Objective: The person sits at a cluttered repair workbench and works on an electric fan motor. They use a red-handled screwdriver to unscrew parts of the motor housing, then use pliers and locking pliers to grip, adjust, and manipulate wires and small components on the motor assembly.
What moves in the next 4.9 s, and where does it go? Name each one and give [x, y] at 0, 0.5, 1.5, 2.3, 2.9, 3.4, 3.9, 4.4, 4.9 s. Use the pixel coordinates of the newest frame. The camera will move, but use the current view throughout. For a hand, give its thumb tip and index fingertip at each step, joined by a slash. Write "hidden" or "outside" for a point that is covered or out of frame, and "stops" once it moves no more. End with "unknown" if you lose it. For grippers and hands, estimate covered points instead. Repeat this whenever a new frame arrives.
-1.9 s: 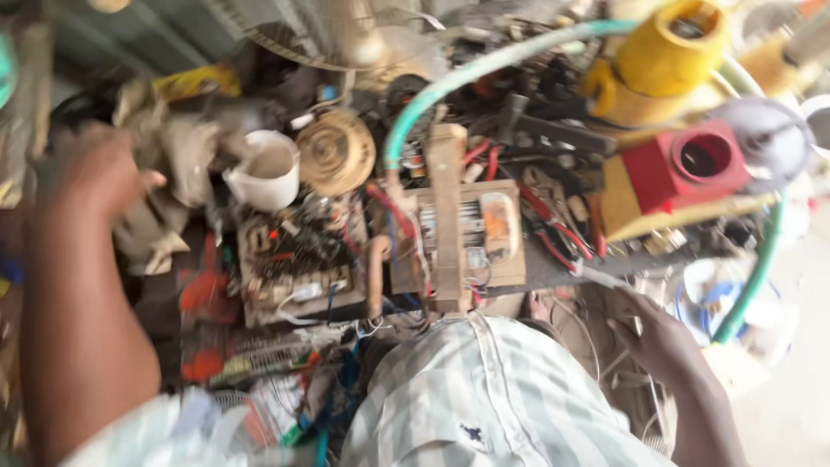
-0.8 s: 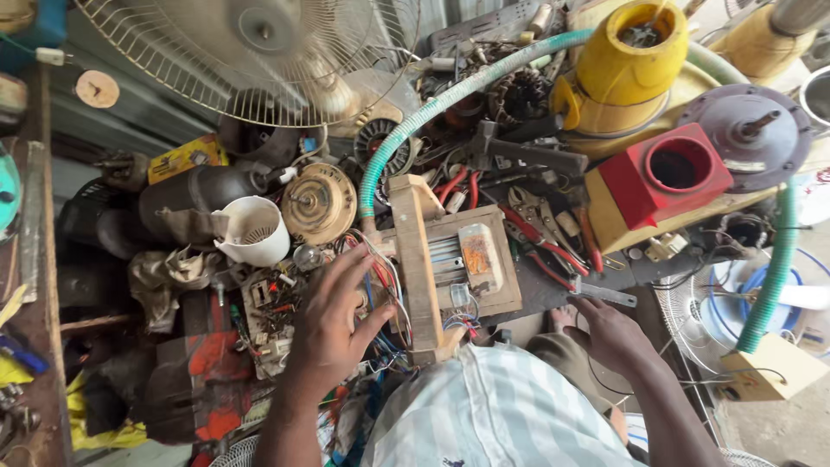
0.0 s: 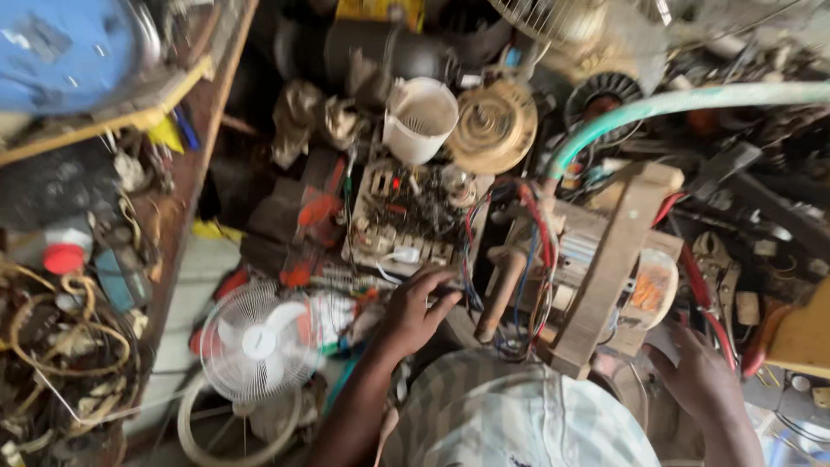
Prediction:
red-handled screwdriver: [691, 274] [691, 274] [691, 274] [691, 274] [691, 274] [691, 274] [696, 280] [734, 408] [585, 425]
left hand: [453, 297]/[448, 276] [466, 307]/[470, 288] [518, 305]/[518, 288] [567, 343]/[563, 296] [556, 338]/[554, 295] [545, 358]/[552, 306] [547, 363]/[560, 301] [544, 448]/[546, 423] [577, 415]/[588, 412]
right hand: [642, 346]/[662, 318] [686, 404]/[712, 376] [689, 305]/[715, 290] [689, 300]/[717, 285] [681, 300]/[708, 290] [679, 307]/[706, 296] [683, 302]/[710, 292] [714, 416]/[754, 421] [572, 449]/[599, 445]

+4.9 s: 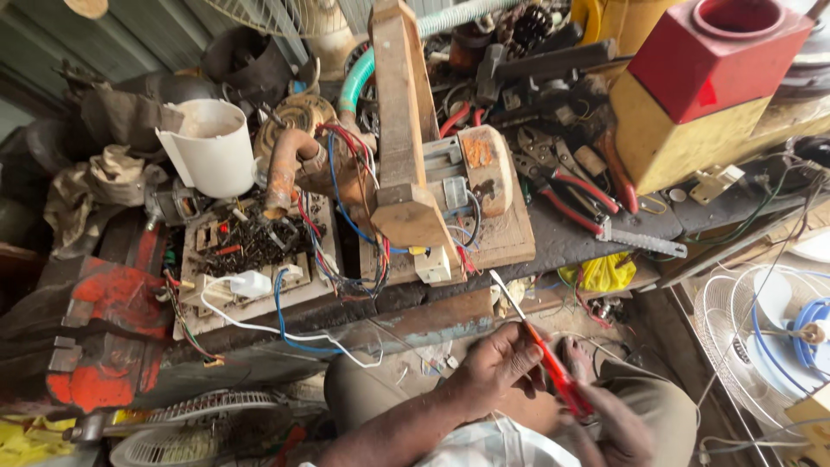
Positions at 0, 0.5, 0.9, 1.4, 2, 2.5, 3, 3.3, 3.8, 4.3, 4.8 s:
red-handled screwdriver: [542, 350] [516, 324] [501, 290] [501, 285] [503, 285] [504, 283] [494, 293] [494, 291] [495, 292] [498, 282] [500, 276]
pliers with red and black handles: [568, 196] [568, 196] [568, 196] [568, 196] [568, 196] [568, 196] [568, 196] [546, 187] [569, 188] [660, 321] [549, 367]
left hand: [535, 355]/[547, 349] [512, 310]/[523, 300] [502, 274]/[507, 248] [500, 269]/[506, 244] [500, 268]/[509, 249] [502, 278]/[520, 276] [492, 279]/[509, 278] [493, 278]/[510, 278] [492, 278]/[506, 283] [493, 266]/[506, 275] [495, 263]/[509, 270]
right hand: [566, 415]/[585, 386] [519, 368]/[535, 320] [507, 335]/[519, 286] [506, 330]/[517, 279] [506, 328]/[517, 277] [505, 331]/[519, 270] [559, 232]/[589, 182] [550, 214]/[566, 171] [571, 212]/[593, 164] [620, 345]/[649, 309] [525, 362]/[548, 338]

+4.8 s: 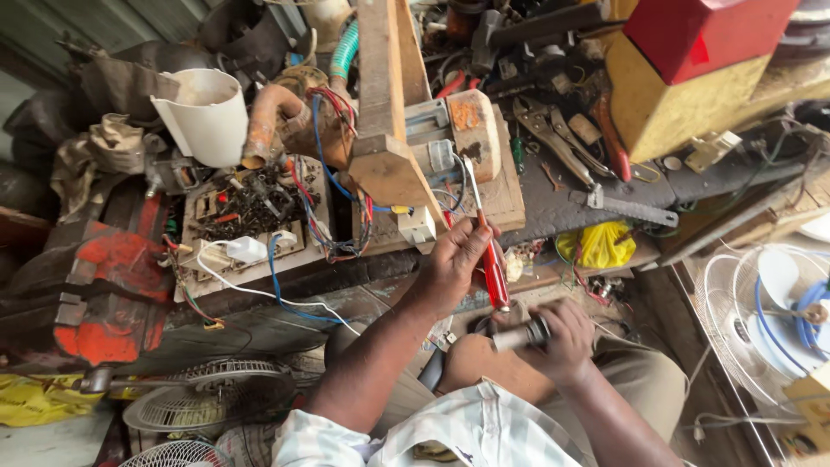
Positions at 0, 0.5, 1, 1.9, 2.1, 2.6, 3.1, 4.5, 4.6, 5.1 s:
red-handled screwdriver: [488, 244] [488, 248] [513, 267] [507, 243] [506, 243] [507, 242] [516, 235] [546, 231] [545, 223] [545, 221]
pliers with red and black handles: [534, 333] [531, 352] [554, 339] [596, 312] [598, 311] [613, 315] [602, 341] [649, 331] [649, 328] [636, 321]
left hand: [481, 229]/[496, 238] [482, 232]/[496, 240] [513, 258]/[524, 264] [498, 231]/[516, 234] [496, 232]/[517, 233] [493, 228]/[514, 227] [498, 221]/[521, 221] [534, 221]/[551, 214] [529, 215]/[546, 208] [526, 213]/[545, 206]
right hand: [512, 329]/[533, 304] [512, 335]/[535, 317] [520, 340]/[554, 318] [560, 326]/[590, 302] [561, 325]/[591, 305] [572, 327]/[606, 305] [552, 325]/[603, 301] [618, 330]/[636, 301] [619, 326]/[636, 298] [608, 329]/[629, 297]

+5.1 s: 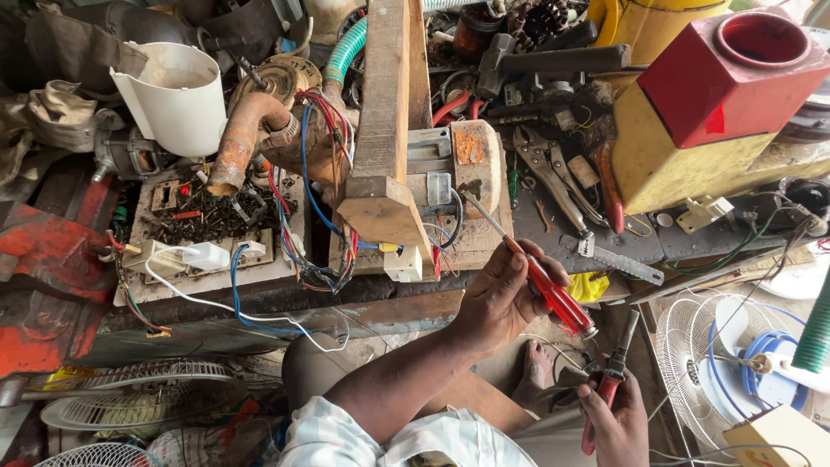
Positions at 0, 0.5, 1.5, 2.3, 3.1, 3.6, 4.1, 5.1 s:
red-handled screwdriver: [534, 270] [537, 274] [524, 277] [519, 281] [515, 281] [514, 281] [523, 284] [528, 276]
pliers with red and black handles: [611, 377] [623, 376] [609, 370] [618, 372] [558, 365] [558, 368] [616, 384] [566, 363]
left hand: [516, 259]/[536, 254] [517, 262]/[539, 257] [509, 265]/[531, 263] [502, 262]/[524, 262] [497, 259]/[518, 261] [496, 259]/[518, 260] [509, 266]/[529, 271] [514, 261]/[531, 260]
right hand: [580, 379]/[603, 346] [591, 385]/[615, 349] [577, 375]/[598, 346] [587, 380]/[615, 342] [521, 352]/[569, 340] [526, 365]/[566, 348] [563, 360]/[604, 348] [539, 374]/[558, 351]

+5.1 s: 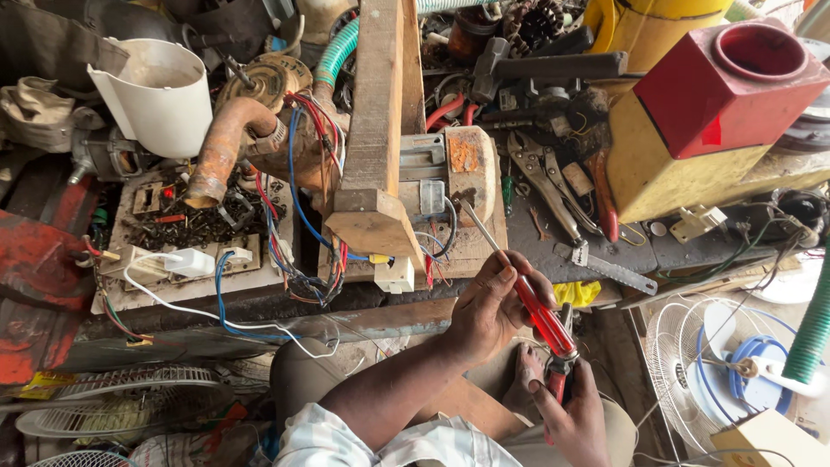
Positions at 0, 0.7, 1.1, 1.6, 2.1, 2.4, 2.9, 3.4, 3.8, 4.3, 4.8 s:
red-handled screwdriver: [521, 285] [520, 283] [520, 283] [531, 277] [527, 278] [534, 272] [537, 267] [548, 255] [552, 252] [550, 250] [599, 307]
pliers with red and black handles: [558, 371] [560, 368] [564, 368] [638, 406] [595, 368] [599, 361] [630, 379] [642, 333] [766, 373] [712, 359] [642, 323]
left hand: [507, 270]/[524, 268] [505, 268]/[522, 269] [506, 266]/[524, 267] [509, 258]/[533, 255] [508, 260]/[529, 257] [515, 252]/[534, 255] [513, 249]/[531, 253] [520, 240]/[538, 242] [524, 238]/[541, 238] [521, 240]/[540, 240] [591, 306]/[609, 305]
right hand: [531, 382]/[550, 358] [537, 381]/[556, 359] [538, 379]/[559, 356] [580, 387]/[639, 360] [556, 369]/[593, 344] [576, 361]/[619, 331] [593, 392]/[602, 349] [603, 348]/[661, 301] [686, 362]/[775, 329] [658, 347]/[731, 310] [643, 347]/[633, 315]

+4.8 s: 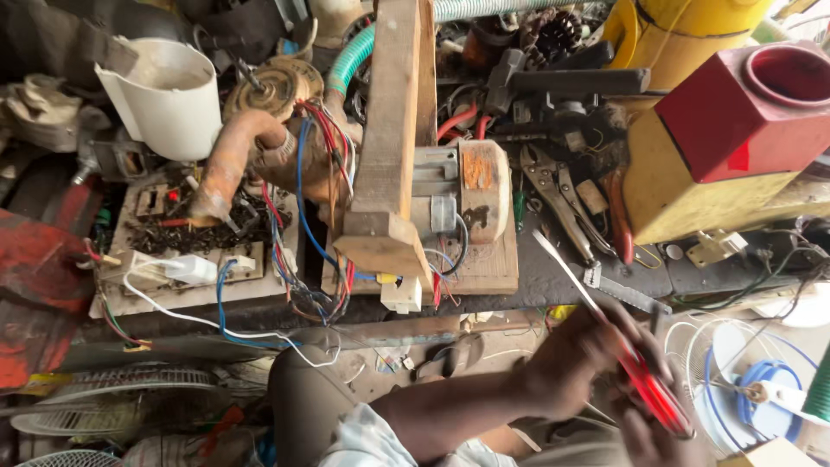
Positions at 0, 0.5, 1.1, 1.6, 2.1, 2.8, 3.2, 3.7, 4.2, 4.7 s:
red-handled screwdriver: [615, 337] [542, 355] [482, 389] [483, 405] [558, 398] [659, 171] [617, 175] [609, 178] [606, 216] [606, 212]
pliers with red and black handles: [655, 350] [604, 404] [579, 389] [591, 400] [600, 386] [544, 250] [531, 249] [533, 250] [535, 263] [536, 258]
left hand: [606, 335]/[626, 335] [540, 373]/[541, 363] [474, 402]/[483, 391] [479, 416]/[479, 395] [580, 427]/[588, 389] [679, 200]/[691, 138] [623, 221]/[658, 139] [612, 221]/[645, 153] [606, 257]/[647, 194] [609, 258]/[644, 191]
right hand: [656, 376]/[644, 340] [560, 391]/[587, 362] [532, 386]/[550, 359] [540, 403]/[553, 365] [547, 397]/[562, 363] [515, 235]/[555, 200] [509, 245]/[549, 206] [508, 242]/[550, 206] [500, 244]/[538, 201] [500, 241]/[539, 196]

